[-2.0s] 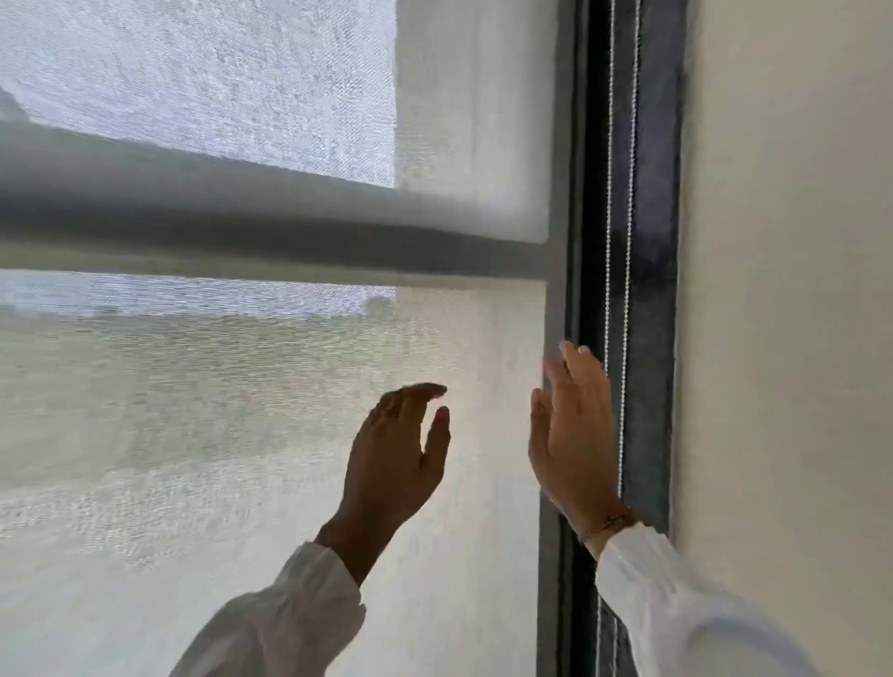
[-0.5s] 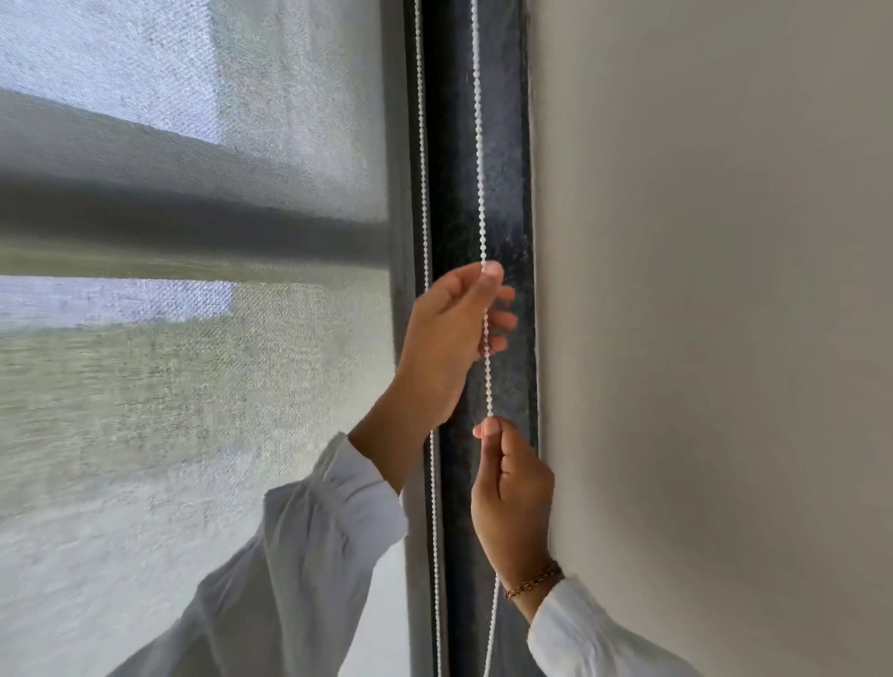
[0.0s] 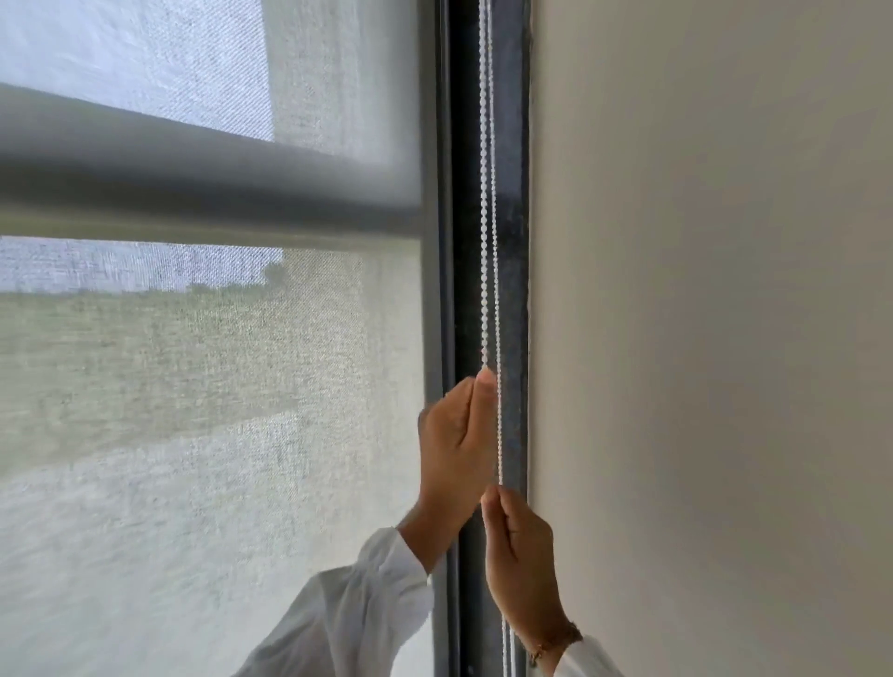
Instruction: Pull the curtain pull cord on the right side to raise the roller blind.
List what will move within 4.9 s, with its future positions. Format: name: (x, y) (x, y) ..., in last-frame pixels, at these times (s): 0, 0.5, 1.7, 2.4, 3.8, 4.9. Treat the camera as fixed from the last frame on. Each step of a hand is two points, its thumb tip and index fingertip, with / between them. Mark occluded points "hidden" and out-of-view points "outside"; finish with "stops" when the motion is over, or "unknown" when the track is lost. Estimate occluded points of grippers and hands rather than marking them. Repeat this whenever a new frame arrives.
white beaded pull cord: (486, 349) (421, 441) hidden (776, 323) (612, 591) outside
grey fabric roller blind: (216, 328) outside hidden hidden outside hidden
left hand: (492, 372)/(488, 430) (441, 528)/(421, 597) (445, 179)/(510, 395) (447, 180)/(558, 251) (483, 291)/(543, 308) (514, 473)/(602, 493)
right hand: (488, 491)/(473, 512) (443, 215)/(395, 249) (634, 393)/(537, 430) (642, 356)/(587, 442) (564, 668)/outside (755, 276)/(719, 416)

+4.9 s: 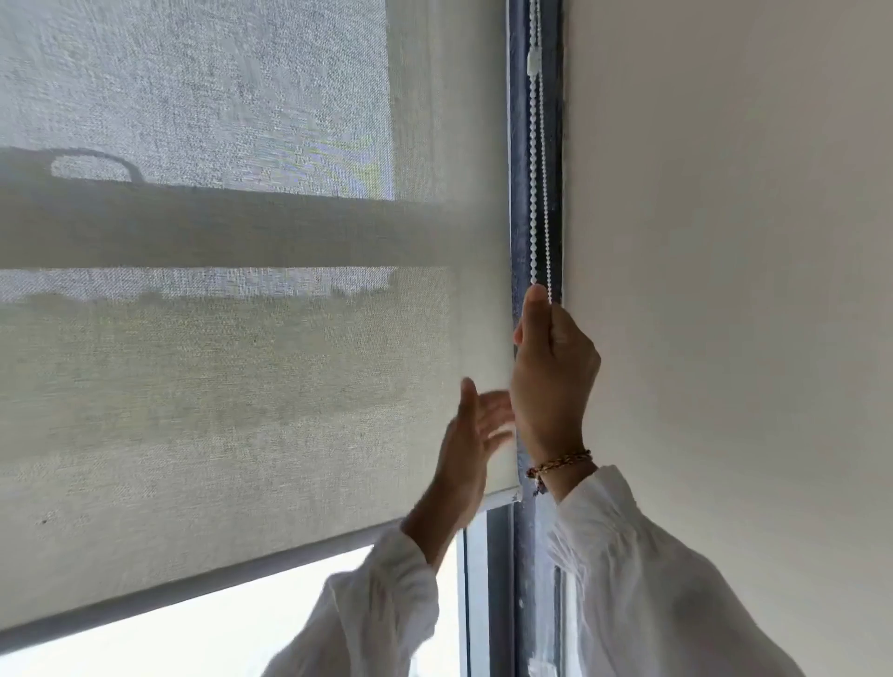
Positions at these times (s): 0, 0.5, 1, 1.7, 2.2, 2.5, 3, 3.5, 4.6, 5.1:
white beaded pull cord: (534, 286) (519, 381) (509, 364) (530, 368) (542, 278) (539, 375) (573, 316) (553, 351) (494, 353) (332, 327)
grey fabric roller blind: (251, 279) (266, 247) (266, 221) (275, 159) (288, 166) (298, 148) (285, 118) (270, 80) (219, 92) outside
left hand: (472, 383)/(526, 402) (509, 236)/(539, 277) (507, 386)/(522, 424) (485, 312)/(509, 307) (530, 283)/(549, 332) (536, 422)/(540, 470) (483, 376)/(517, 382) (533, 189)/(560, 212) (501, 247)/(522, 246) (85, 296)/(113, 283)
right hand: (535, 290)/(517, 343) (509, 452)/(500, 507) (563, 329)/(541, 329) (522, 399)/(516, 454) (584, 371)/(540, 415) (553, 255)/(526, 268) (565, 333)/(543, 368) (548, 391)/(538, 443) (501, 372)/(484, 374) (212, 410)/(237, 389)

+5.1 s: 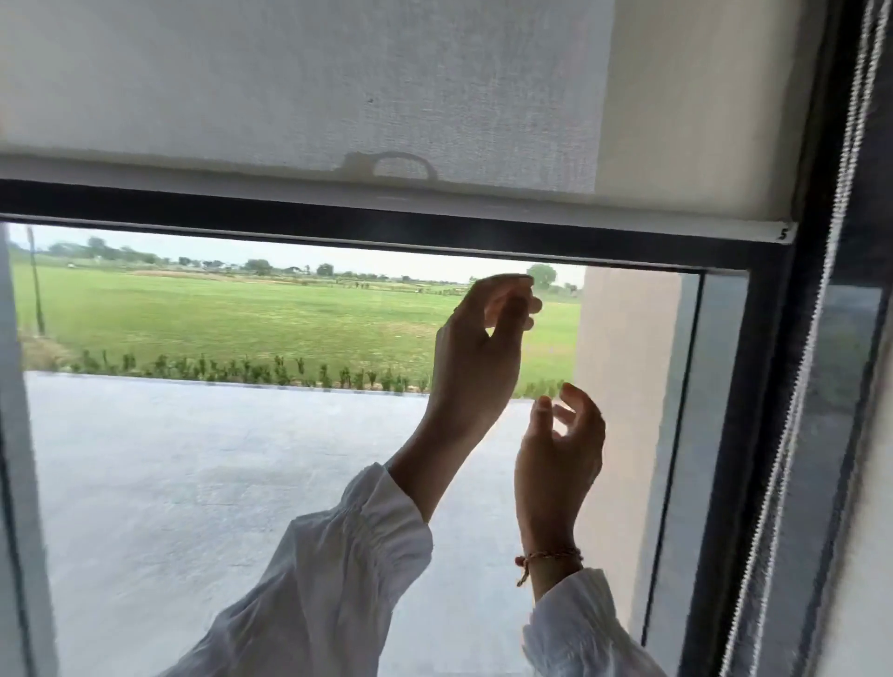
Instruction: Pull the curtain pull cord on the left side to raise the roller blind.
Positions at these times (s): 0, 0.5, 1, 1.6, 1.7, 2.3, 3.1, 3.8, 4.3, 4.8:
left hand: (518, 290)/(535, 280) outside outside unknown
right hand: (545, 400)/(560, 385) outside outside outside outside outside outside outside outside outside

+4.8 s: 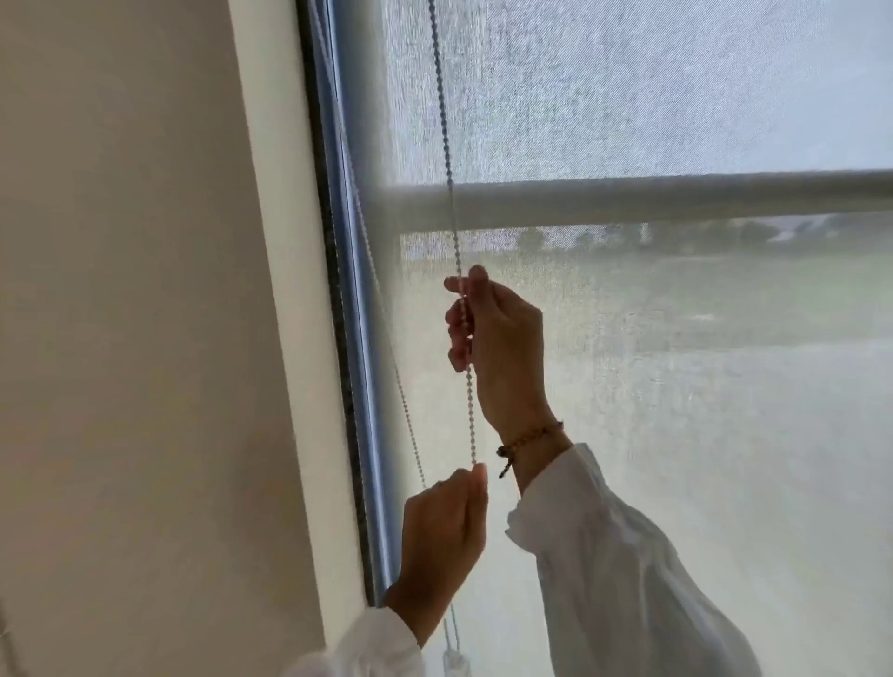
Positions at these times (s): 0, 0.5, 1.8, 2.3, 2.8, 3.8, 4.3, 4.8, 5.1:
white beaded pull cord: (470, 391) (414, 328) (368, 422) (342, 353) (372, 252) (393, 384) (375, 351) (432, 224) (369, 361)
grey fabric roller blind: (635, 335) (591, 347) (573, 284) (586, 235) (582, 187) (570, 234) (592, 205) (597, 148) (613, 129)
left hand: (480, 459)/(474, 504) (313, 289)/(389, 278) (352, 551)/(422, 595) (229, 29)/(349, 51) (360, 257)/(394, 331) (355, 129)/(381, 215) (381, 384)/(390, 460) (312, 377)/(394, 418) (331, 136)/(423, 164)
right hand: (467, 271)/(439, 291) (400, 343)/(407, 409) (376, 151)/(326, 267) (341, 407)/(337, 506) (472, 265)/(445, 234) (376, 489)/(375, 526) (448, 274)/(422, 259) (404, 222)/(368, 332) (375, 446)/(392, 513)

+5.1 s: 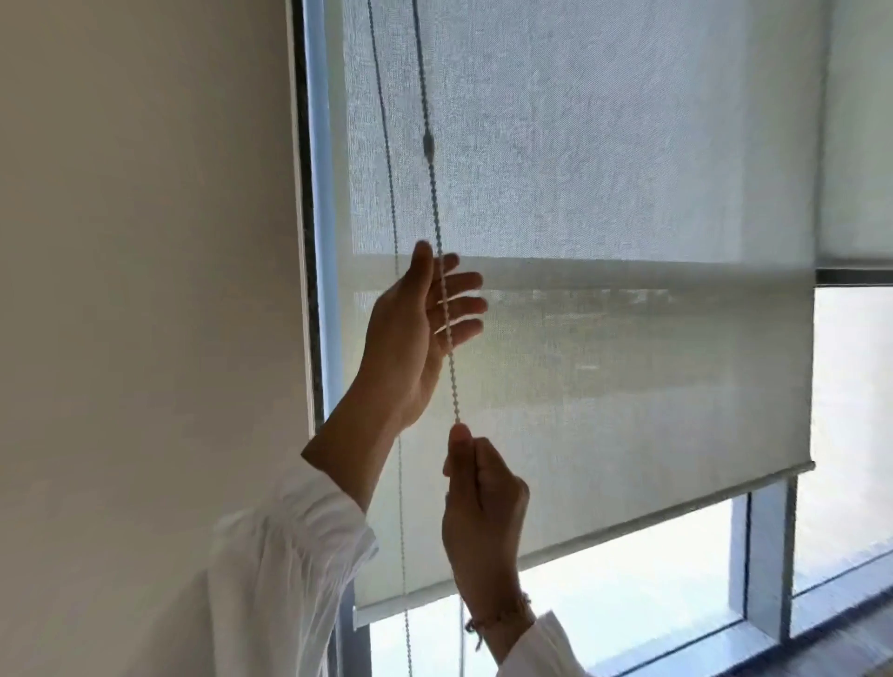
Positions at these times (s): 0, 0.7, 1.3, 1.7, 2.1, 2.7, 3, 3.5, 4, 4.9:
white beaded pull cord: (453, 377) (458, 351) (463, 306) (439, 392) (430, 314) (446, 413) (451, 361) (428, 316) (446, 402) (456, 342)
grey fabric roller blind: (579, 265) (580, 262) (572, 265) (567, 267) (570, 258) (562, 240) (563, 220) (567, 210) (562, 189) (562, 149)
left hand: (427, 250)/(471, 266) (464, 357)/(472, 401) (375, 377)/(407, 377) (412, 241)/(443, 271) (429, 312)/(448, 357) (439, 449)/(455, 491) (389, 342)/(423, 339) (410, 270)/(430, 313) (456, 464)/(464, 498) (428, 199)/(466, 210)
right hand: (460, 426)/(453, 479) (503, 286)/(461, 295) (463, 307)/(444, 344) (441, 414)/(424, 452) (525, 337)/(480, 332) (457, 287)/(436, 324) (450, 370)/(434, 404) (494, 395)/(476, 396) (452, 260)/(424, 272) (462, 370)/(444, 405)

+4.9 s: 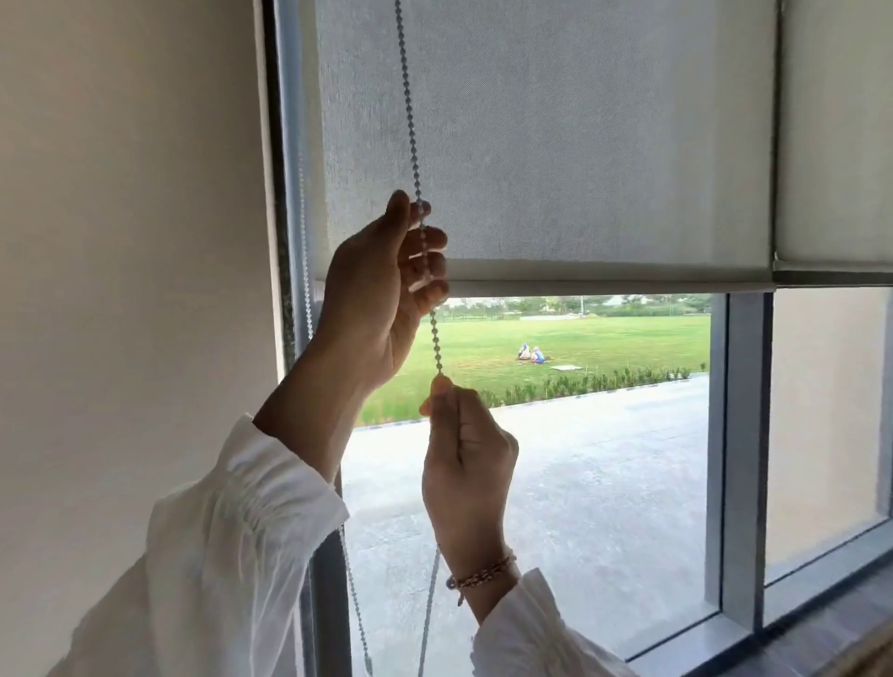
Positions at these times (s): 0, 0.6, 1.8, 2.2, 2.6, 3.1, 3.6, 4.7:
white beaded pull cord: (437, 349) (436, 323) (437, 370) (458, 314) (392, 338) (445, 370) (447, 384) (410, 330)
grey fabric roller blind: (544, 147) (551, 143) (534, 130) (538, 124) (537, 122) (542, 129) (543, 130) (563, 100)
left hand: (405, 198)/(445, 210) (414, 229)/(435, 279) (442, 404)/(459, 438) (398, 352)/(317, 320) (392, 358)/(412, 385) (452, 424)/(455, 458) (451, 447)/(463, 479) (414, 349)/(430, 401)
right hand: (443, 378)/(424, 415) (508, 306)/(470, 309) (429, 234)/(408, 271) (455, 249)/(425, 268) (458, 289)/(472, 270) (430, 267)/(413, 268) (426, 271)/(406, 285) (472, 291)/(457, 303)

